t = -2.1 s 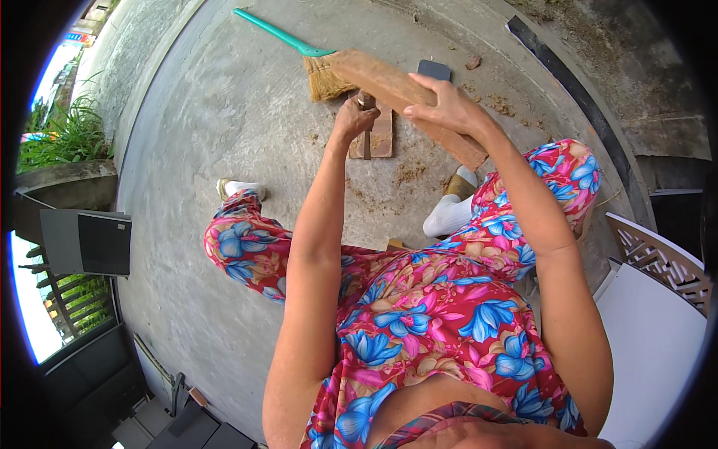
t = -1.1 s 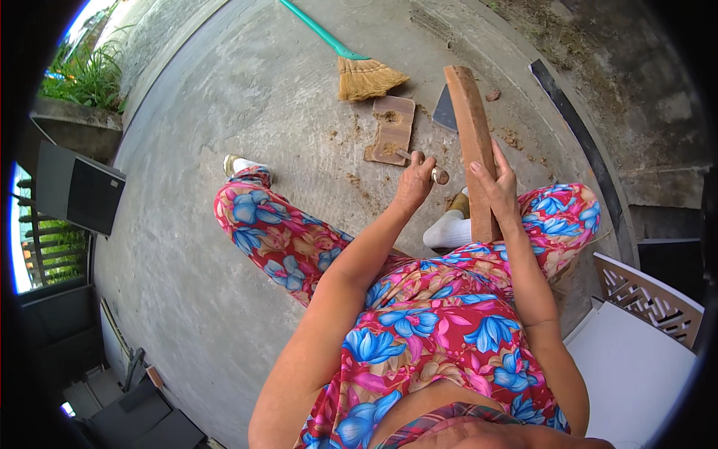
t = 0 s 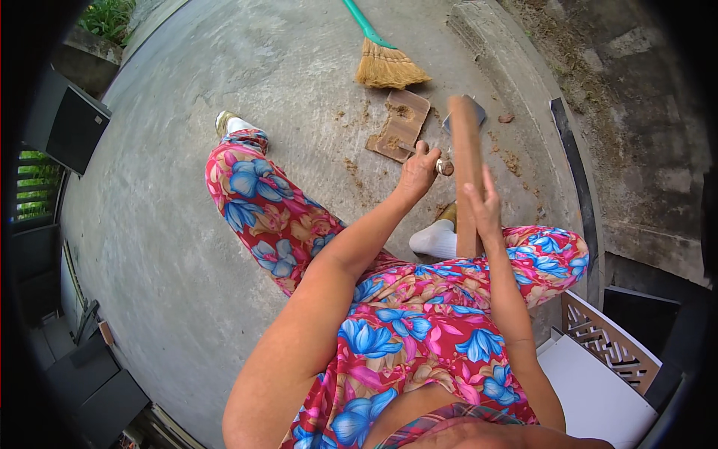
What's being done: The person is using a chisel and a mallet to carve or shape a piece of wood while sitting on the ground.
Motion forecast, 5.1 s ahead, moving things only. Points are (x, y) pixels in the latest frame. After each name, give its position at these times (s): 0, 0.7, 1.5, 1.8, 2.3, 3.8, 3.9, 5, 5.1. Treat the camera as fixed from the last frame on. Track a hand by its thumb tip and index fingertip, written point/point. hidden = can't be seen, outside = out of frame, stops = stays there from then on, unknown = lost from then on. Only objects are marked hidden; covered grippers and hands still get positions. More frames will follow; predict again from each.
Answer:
long wooden block used as a mallet: (468, 172) (458, 175) (447, 178) (450, 176) (462, 168) (459, 171) (445, 175) (470, 159) (468, 157)
wooden-handled chisel: (427, 161) (425, 159) (417, 165) (420, 166) (424, 161) (420, 162) (414, 163) (402, 133) (408, 138)
left hand: (431, 165)/(434, 157) (429, 164)/(432, 157) (424, 169)/(432, 158) (425, 169)/(432, 158) (432, 167)/(437, 155) (422, 167)/(430, 152) (417, 165)/(422, 155) (414, 136)/(405, 123) (417, 139)/(411, 126)

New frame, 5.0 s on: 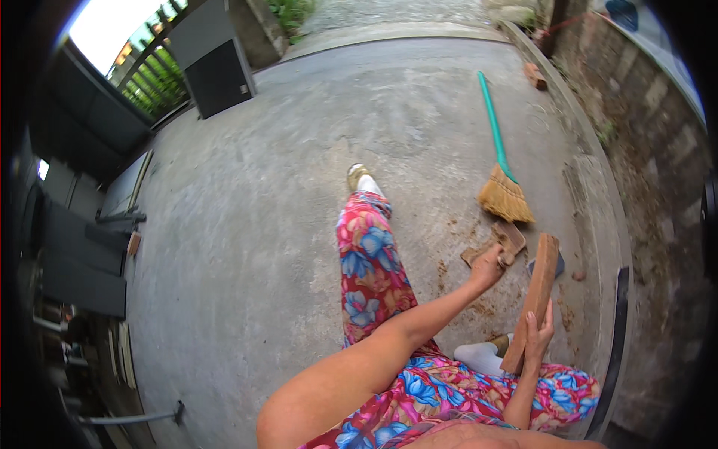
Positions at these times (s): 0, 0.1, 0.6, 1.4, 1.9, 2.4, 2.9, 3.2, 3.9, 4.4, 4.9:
long wooden block used as a mallet: (537, 301) (537, 298) (541, 305) (551, 305) (551, 307) (551, 306) (547, 307) (531, 309) (518, 309) (521, 306) (526, 300)
wooden-handled chisel: (495, 258) (498, 264) (509, 285) (517, 280) (519, 275) (512, 273) (515, 273) (510, 273) (499, 272) (500, 270) (505, 267)
flat wooden board with two carved holes: (498, 245) (498, 245) (498, 245) (498, 245) (498, 245) (498, 245) (498, 245) (498, 245) (481, 243) (479, 249) (479, 249)
left hand: (503, 265)/(501, 251) (504, 268)/(504, 255) (511, 284)/(516, 278) (517, 282)/(522, 277) (519, 278)/(523, 273) (515, 274)/(517, 272) (517, 274)/(519, 272) (511, 274)/(516, 271) (506, 274)/(508, 274) (505, 272)/(508, 270) (510, 268)/(513, 265)
right hand: (530, 314)/(547, 298) (530, 314)/(547, 297) (535, 314)/(549, 300) (542, 317)/(555, 307) (535, 317)/(555, 309) (539, 318)/(559, 308) (534, 318)/(556, 309) (523, 319)/(545, 307) (514, 319)/(538, 307) (516, 316)/(541, 303) (517, 315)/(542, 300)

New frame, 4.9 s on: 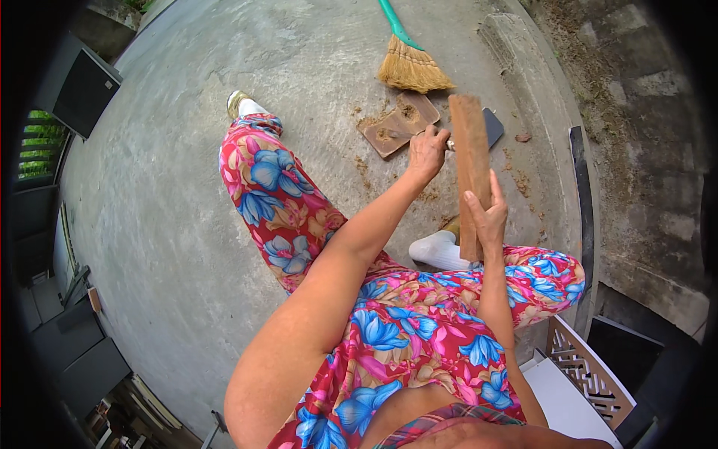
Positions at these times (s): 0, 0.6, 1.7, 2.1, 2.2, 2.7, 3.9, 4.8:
long wooden block used as a mallet: (472, 173) (468, 177) (412, 125) (347, 120) (365, 124) (361, 112) (381, 108) (447, 170)
wooden-handled chisel: (435, 141) (425, 136) (347, 121) (350, 121) (351, 124) (360, 116) (370, 108) (440, 156)
left hand: (442, 142)/(444, 138) (432, 136)/(434, 128) (353, 112)/(342, 114) (359, 107)/(344, 107) (362, 111)/(347, 109) (367, 111)/(352, 106) (378, 108)/(372, 96) (443, 162)/(449, 156)
right hand: (467, 193)/(491, 170) (466, 188)/(485, 169) (416, 149)/(434, 108) (360, 138)/(366, 91) (369, 137)/(373, 94) (372, 126)/(376, 83) (387, 122)/(398, 84) (249, 406)/(267, 382)

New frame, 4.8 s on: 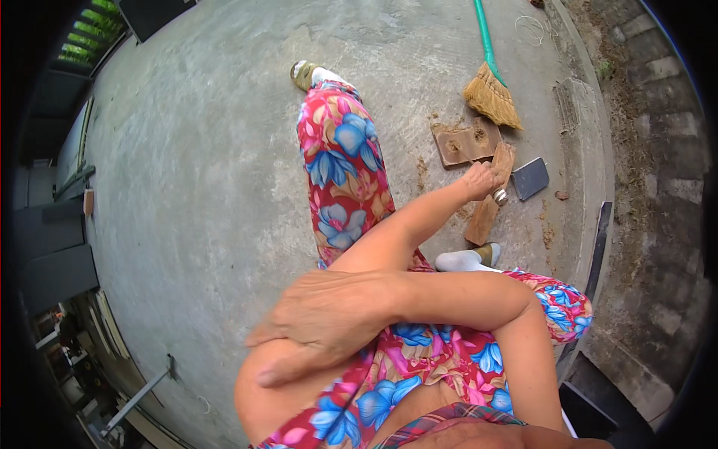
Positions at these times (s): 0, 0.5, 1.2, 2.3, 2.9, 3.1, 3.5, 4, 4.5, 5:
wooden-handled chisel: (487, 182) (490, 175) (491, 176) (487, 170) (488, 171) (488, 170) (489, 170) (488, 168) (482, 164) (482, 158)
left hand: (488, 188)/(495, 185) (490, 182)/(500, 176) (489, 181)/(498, 174) (488, 174)/(494, 168) (487, 175)/(495, 168) (489, 174)/(494, 169) (489, 175)/(496, 169) (488, 173)/(495, 165) (482, 169)/(492, 161) (483, 166)/(488, 154)
right hand: (278, 380)/(286, 351) (269, 286)/(288, 311) (265, 298)/(304, 292) (241, 321)/(247, 331) (266, 296)/(257, 320) (269, 299)/(254, 326) (263, 310)/(264, 326) (266, 301)/(261, 323) (263, 282)/(247, 295) (317, 324)/(268, 316)

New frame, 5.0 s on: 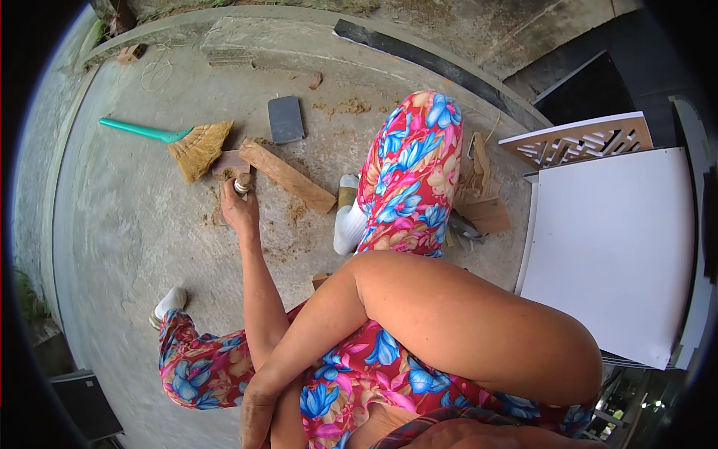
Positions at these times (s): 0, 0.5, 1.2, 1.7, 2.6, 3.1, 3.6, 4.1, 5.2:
long wooden block used as a mallet: (288, 177) (288, 177) (288, 177) (288, 177) (288, 177) (297, 164) (264, 174) (156, 228) (196, 215)
wooden-handled chisel: (239, 187) (228, 196) (222, 206) (222, 203) (210, 206) (206, 211) (205, 217) (203, 212) (216, 207)
left hand: (247, 187)/(236, 180) (236, 192)/(224, 187) (231, 200)/(216, 196) (229, 193)/(220, 193) (215, 198)/(206, 202) (206, 205)/(203, 210) (204, 207)/(200, 214) (203, 202)/(194, 208) (207, 199)/(204, 205)
right hand: (290, 448)/outside outside outside outside (245, 187)/(247, 186) (302, 189)/(310, 161) (270, 184)/(274, 175) (180, 239)/(150, 204) (210, 224)/(187, 196)

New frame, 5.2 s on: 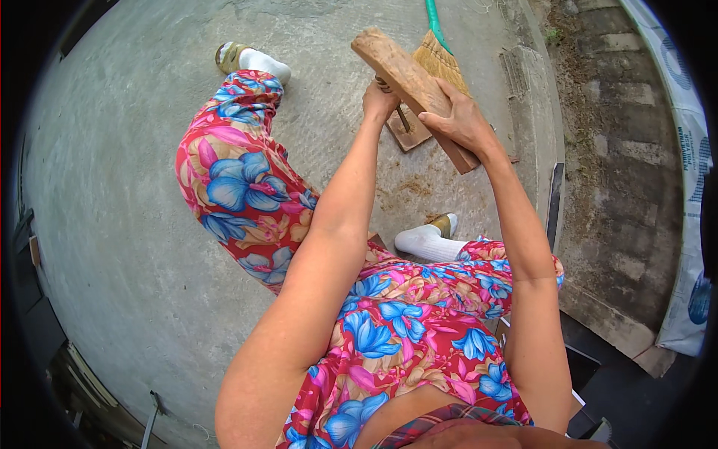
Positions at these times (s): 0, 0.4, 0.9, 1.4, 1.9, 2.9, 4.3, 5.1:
long wooden block used as a mallet: (421, 97) (430, 78) (431, 101) (432, 107) (466, 117) (465, 125) (490, 166) (480, 164)
wooden-handled chisel: (392, 98) (392, 93) (394, 93) (395, 95) (415, 95) (412, 93) (407, 96) (414, 96)
left hand: (401, 88)/(387, 83) (402, 88)/(385, 79) (405, 84)/(391, 74) (408, 84)/(395, 72) (427, 93)/(419, 84) (427, 89)/(410, 80) (423, 96)/(410, 82) (427, 99)/(415, 85)
right hand: (422, 118)/(433, 80) (429, 104)/(451, 70) (430, 118)/(453, 87) (433, 125)/(451, 94) (460, 135)/(473, 112) (458, 147)/(476, 120) (482, 182)/(495, 165) (470, 182)/(487, 165)

